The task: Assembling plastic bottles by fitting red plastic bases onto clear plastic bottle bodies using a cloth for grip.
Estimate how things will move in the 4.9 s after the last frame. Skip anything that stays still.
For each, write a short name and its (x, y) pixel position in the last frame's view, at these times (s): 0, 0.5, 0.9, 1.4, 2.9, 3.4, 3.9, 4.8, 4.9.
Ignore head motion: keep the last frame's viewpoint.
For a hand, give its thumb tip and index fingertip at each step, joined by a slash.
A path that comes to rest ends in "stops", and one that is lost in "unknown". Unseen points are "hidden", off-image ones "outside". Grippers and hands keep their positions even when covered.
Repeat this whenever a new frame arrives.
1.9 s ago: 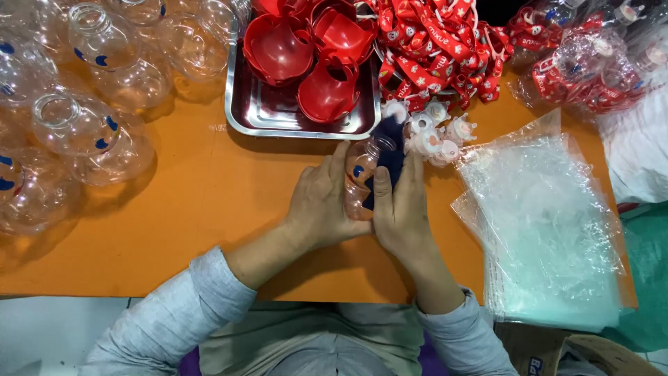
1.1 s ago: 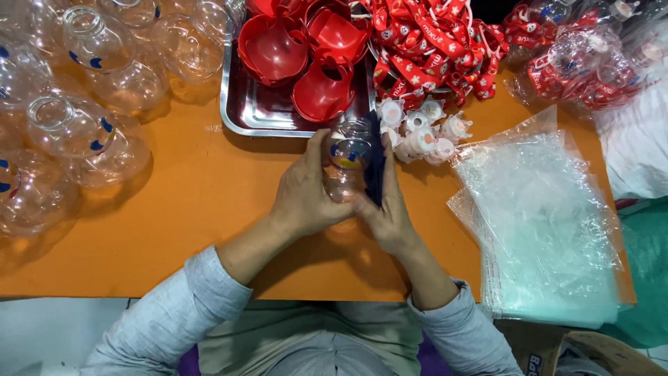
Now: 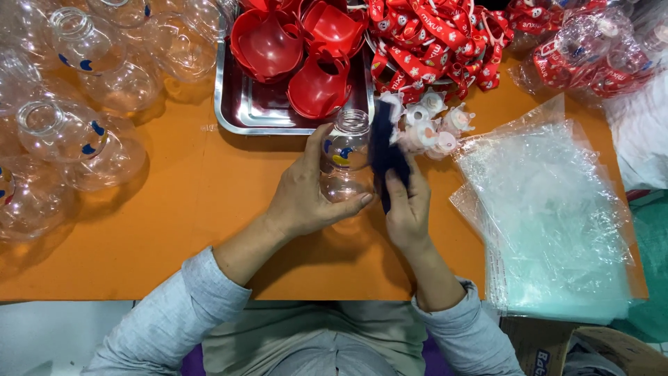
clear plastic snowman bottle: (348, 159) (349, 169) (346, 165) (356, 183) (349, 162) (353, 170) (362, 178) (347, 182) (346, 184)
dark blue cloth: (385, 153) (387, 159) (359, 155) (395, 156) (372, 160) (373, 150) (397, 160) (376, 163) (373, 162)
left hand: (369, 200)/(333, 121) (366, 206)/(343, 128) (368, 203)/(339, 128) (359, 218)/(358, 139) (374, 209)/(336, 107) (371, 217)/(345, 119) (355, 234)/(355, 123) (361, 201)/(346, 136) (364, 203)/(348, 137)
right hand: (403, 169)/(393, 150) (391, 173)/(373, 167) (379, 189)/(361, 182) (400, 168)/(380, 172) (383, 180)/(368, 176) (386, 184)/(367, 169) (397, 176)/(384, 173) (390, 178)/(375, 177) (391, 179)/(376, 179)

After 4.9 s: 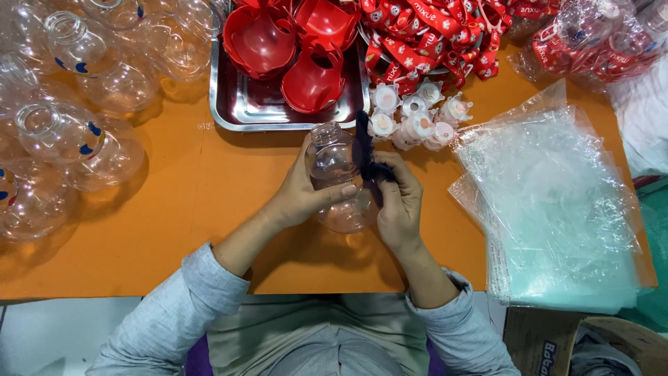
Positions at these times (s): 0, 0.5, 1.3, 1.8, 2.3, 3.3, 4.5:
clear plastic snowman bottle: (340, 178) (336, 171) (350, 192) (351, 186) (336, 173) (337, 171) (332, 164)
dark blue cloth: (365, 155) (364, 164) (382, 172) (366, 158) (363, 162) (360, 171) (364, 155)
left hand: (358, 195)/(341, 130) (360, 196)/(334, 117) (356, 220)/(360, 172) (365, 208)/(358, 160) (356, 194)/(340, 131) (337, 185)/(331, 132) (347, 175)/(322, 129)
right hand: (383, 171)/(369, 171) (379, 190)/(365, 180) (392, 173)/(379, 165) (379, 172)/(362, 152) (377, 184)/(363, 141) (350, 186)/(342, 184) (349, 180)/(338, 167)

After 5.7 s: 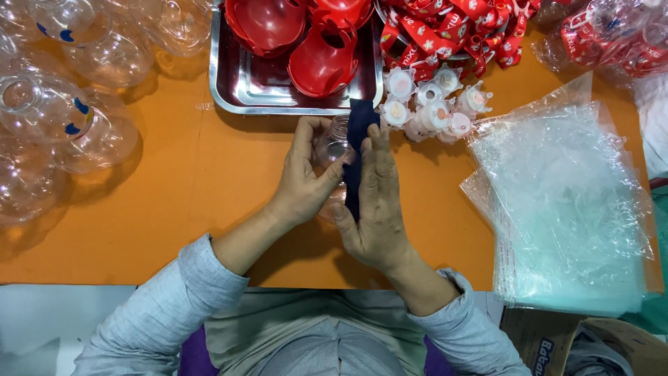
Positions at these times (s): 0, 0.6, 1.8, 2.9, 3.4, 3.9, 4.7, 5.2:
clear plastic snowman bottle: (336, 165) (332, 152) (345, 175) (331, 161) (327, 170) (342, 159) (350, 157) (353, 160)
dark blue cloth: (357, 157) (329, 189) (382, 186) (323, 163) (342, 165) (368, 162) (375, 146) (371, 136)
left hand: (357, 157)/(342, 124) (314, 128)/(317, 115) (326, 144)/(348, 116) (297, 116)/(344, 105) (322, 172)/(341, 125) (357, 214)/(337, 120) (368, 193)/(350, 93) (381, 208)/(324, 83)
right hand: (333, 203)/(365, 141) (333, 210)/(328, 169) (375, 184)/(373, 178) (315, 203)/(310, 164) (342, 179)/(358, 121) (378, 164)/(356, 129) (391, 150)/(366, 123) (365, 128)/(356, 99)

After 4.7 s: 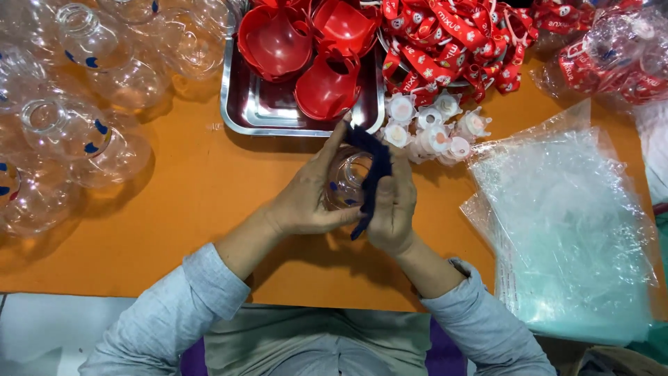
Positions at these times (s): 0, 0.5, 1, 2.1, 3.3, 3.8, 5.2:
clear plastic snowman bottle: (351, 180) (354, 181) (333, 165) (344, 153) (346, 158) (339, 163) (337, 148)
dark blue cloth: (375, 170) (373, 159) (360, 183) (366, 195) (341, 190) (373, 174) (332, 177)
left hand: (368, 214)/(352, 120) (381, 229)/(328, 109) (362, 187)/(329, 125) (368, 183)/(319, 109) (322, 156)/(339, 131) (306, 153)/(335, 124) (306, 124)/(325, 130)
right hand: (390, 175)/(367, 148) (367, 152)/(358, 124) (352, 185)/(343, 147) (380, 148)/(358, 153) (330, 209)/(334, 182) (385, 167)/(363, 148) (324, 198)/(306, 168)

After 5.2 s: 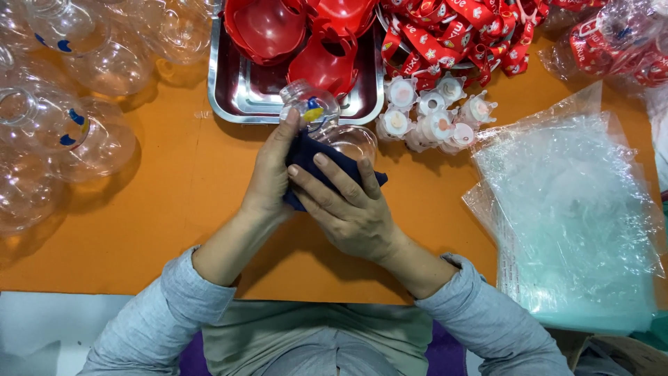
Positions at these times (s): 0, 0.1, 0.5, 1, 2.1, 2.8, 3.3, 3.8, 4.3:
clear plastic snowman bottle: (329, 138) (326, 134) (304, 115) (287, 114) (319, 124) (323, 134) (324, 144) (321, 157) (337, 152)
dark blue cloth: (324, 169) (321, 171) (307, 173) (331, 155) (333, 180) (371, 134) (333, 186) (366, 176) (351, 198)
left hand: (295, 112)/(317, 118) (278, 101)/(322, 105) (251, 104)/(303, 92) (216, 96)/(283, 88) (316, 139)/(273, 98) (328, 153)/(292, 104) (302, 134)/(311, 101) (315, 159)/(324, 126) (360, 175)/(324, 104)
right hand: (315, 192)/(295, 160) (315, 194)/(293, 164) (312, 194)/(292, 174) (307, 191)/(331, 150) (331, 169)/(332, 154) (376, 151)/(362, 134) (340, 211)/(320, 182) (368, 228)/(358, 164) (404, 132)/(355, 129)

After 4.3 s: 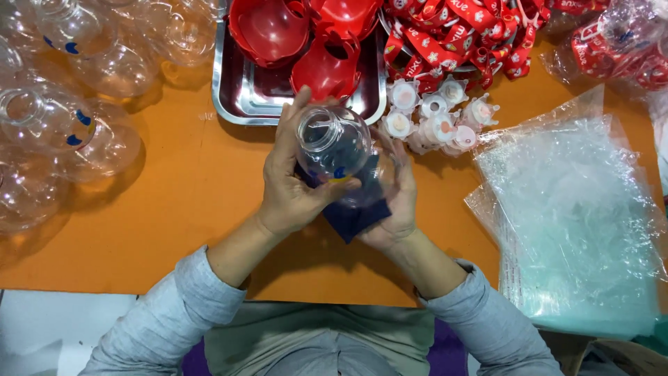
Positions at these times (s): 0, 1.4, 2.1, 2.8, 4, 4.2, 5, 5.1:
clear plastic snowman bottle: (339, 155) (326, 161) (326, 163) (325, 164) (343, 146) (344, 140) (325, 152) (323, 158)
dark blue cloth: (353, 201) (318, 175) (366, 179) (355, 179) (361, 189) (361, 183) (340, 153) (326, 152)
left hand: (363, 178)/(327, 107) (290, 125)/(315, 130) (302, 139)/(329, 125) (292, 135)/(330, 121) (342, 176)/(309, 106) (368, 177)/(312, 111) (314, 135)/(315, 113) (291, 129)/(323, 107)
right hand: (406, 135)/(357, 132) (337, 210)/(316, 186) (379, 165)/(355, 163) (369, 180)/(358, 159) (368, 150)/(341, 161) (378, 146)/(341, 152) (325, 200)/(356, 149) (321, 206)/(335, 152)

